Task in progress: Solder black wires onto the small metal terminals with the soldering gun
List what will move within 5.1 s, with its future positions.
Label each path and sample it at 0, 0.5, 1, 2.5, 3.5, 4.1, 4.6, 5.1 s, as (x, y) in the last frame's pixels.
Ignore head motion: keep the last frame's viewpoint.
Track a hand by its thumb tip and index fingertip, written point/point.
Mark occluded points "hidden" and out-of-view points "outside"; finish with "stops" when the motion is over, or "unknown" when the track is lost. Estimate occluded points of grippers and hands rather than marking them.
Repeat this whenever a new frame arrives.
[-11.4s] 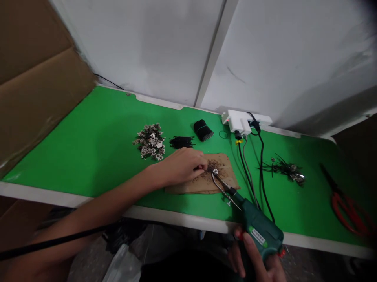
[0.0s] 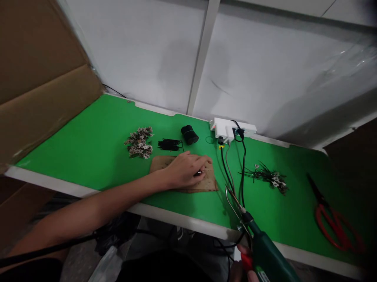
green soldering gun: hidden hidden (237, 229) (238, 227) (239, 226) (237, 225) (235, 230) (325, 257)
left hand: (204, 173)/(210, 164) (184, 165)/(180, 168) (185, 167)/(182, 171) (185, 170)/(183, 175) (189, 168)/(183, 173) (189, 168)/(185, 173) stops

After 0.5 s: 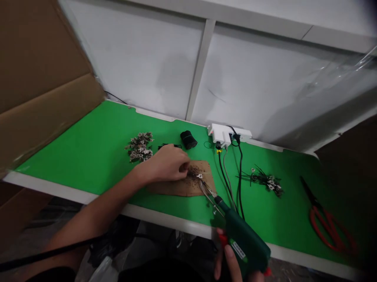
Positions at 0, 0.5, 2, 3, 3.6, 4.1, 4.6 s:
green soldering gun: hidden (236, 232) (236, 230) (238, 229) (235, 228) (233, 233) (318, 255)
left hand: (184, 169)/(180, 171) (185, 171)/(182, 175) (185, 174)/(183, 179) (188, 172)/(183, 177) (189, 172)/(184, 177) stops

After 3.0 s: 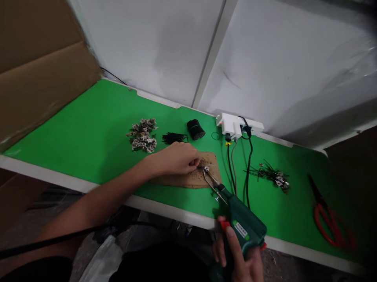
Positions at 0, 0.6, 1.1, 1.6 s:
green soldering gun: (243, 223) (243, 223) (239, 227) (332, 257)
right hand: (228, 232)/(219, 222) (228, 225)/(224, 219) (220, 227)/(218, 227) (286, 242)/(290, 234)

